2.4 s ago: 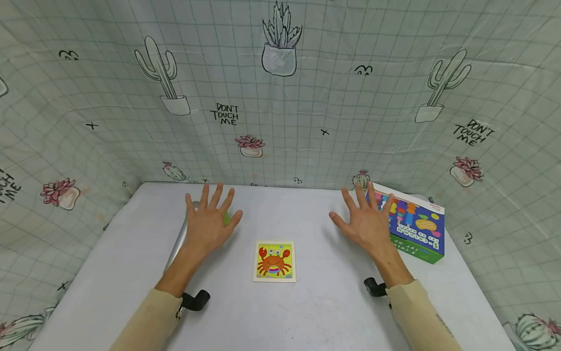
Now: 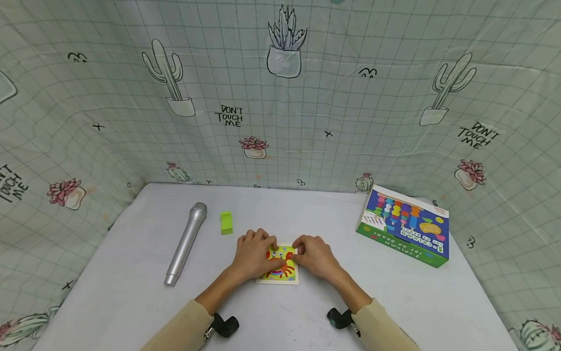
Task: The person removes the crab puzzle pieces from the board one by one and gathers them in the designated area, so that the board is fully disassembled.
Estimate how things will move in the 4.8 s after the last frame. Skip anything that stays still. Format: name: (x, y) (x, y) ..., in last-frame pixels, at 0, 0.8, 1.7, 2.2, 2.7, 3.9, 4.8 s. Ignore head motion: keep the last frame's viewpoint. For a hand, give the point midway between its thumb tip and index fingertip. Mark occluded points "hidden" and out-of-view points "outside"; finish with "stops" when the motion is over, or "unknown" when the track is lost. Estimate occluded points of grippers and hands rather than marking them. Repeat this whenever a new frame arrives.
puzzle piece with small red claw: (289, 253) (290, 253) (289, 252) (290, 253) (290, 253) (292, 251) (341, 246)
right hand: (295, 252) (295, 250) (295, 249) (296, 247) (296, 247) (298, 245) (345, 239)

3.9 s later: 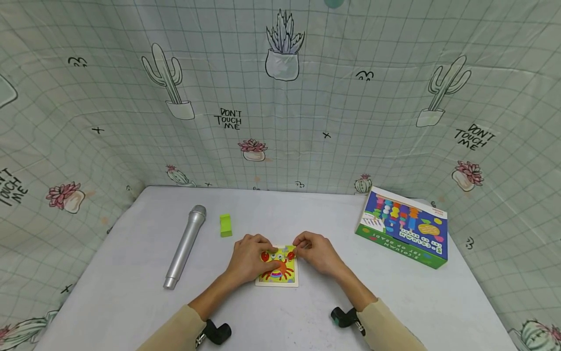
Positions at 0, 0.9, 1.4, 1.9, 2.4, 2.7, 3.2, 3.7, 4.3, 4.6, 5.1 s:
puzzle piece with small red claw: (291, 253) (340, 247) stops
right hand: (297, 247) (344, 241) (348, 242) (348, 243) (347, 244) (347, 245) (347, 245) (346, 243) (313, 242) (294, 248) (289, 252)

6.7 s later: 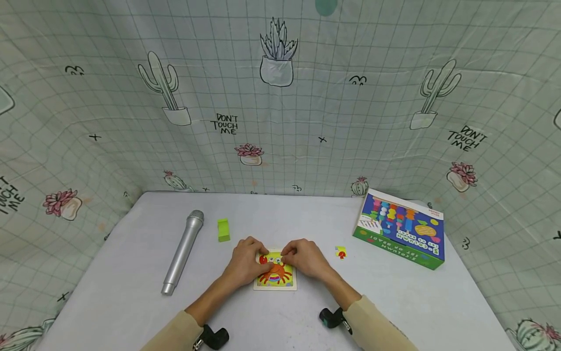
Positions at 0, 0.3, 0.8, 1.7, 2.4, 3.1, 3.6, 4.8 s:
puzzle piece with crab eyes: (275, 257) (275, 257) (275, 257) (277, 256) (314, 245) (326, 249) stops
right hand: (285, 257) (284, 257) (285, 256) (286, 255) (323, 244) (334, 248) stops

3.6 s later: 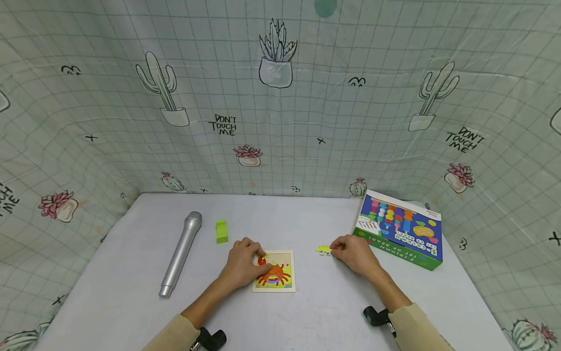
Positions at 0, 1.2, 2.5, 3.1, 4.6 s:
right hand: (332, 249) (333, 250) (280, 261) (271, 261) (270, 259)

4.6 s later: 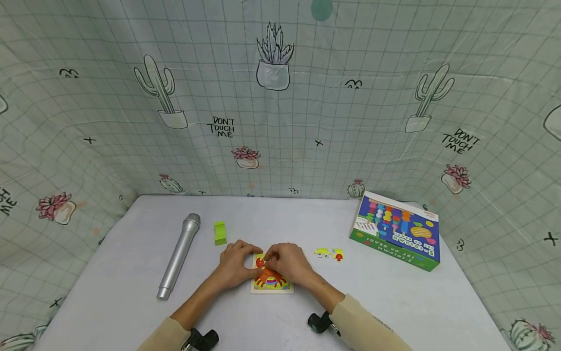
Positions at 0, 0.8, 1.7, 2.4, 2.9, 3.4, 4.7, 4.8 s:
puzzle piece with large red claw: (260, 261) (281, 254) (307, 253) stops
left hand: (265, 260) (265, 260) (265, 259) (265, 260) (265, 260) (265, 260) (273, 271) (274, 272)
right hand: (268, 261) (288, 255) (313, 254) (313, 254) (313, 255) (313, 253) (289, 270) (289, 270)

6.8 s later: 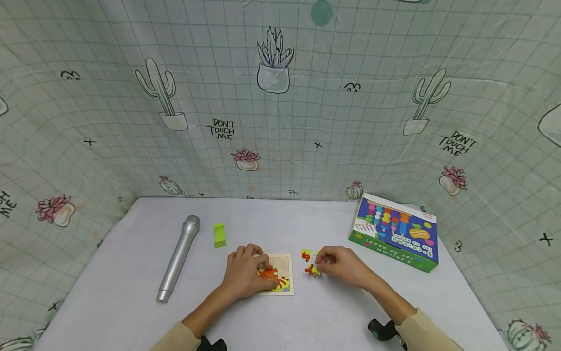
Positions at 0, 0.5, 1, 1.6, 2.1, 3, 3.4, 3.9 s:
puzzle piece with crab legs: (313, 270) (340, 273) stops
right hand: (318, 265) (344, 266) (343, 264) (343, 262) (343, 262) stops

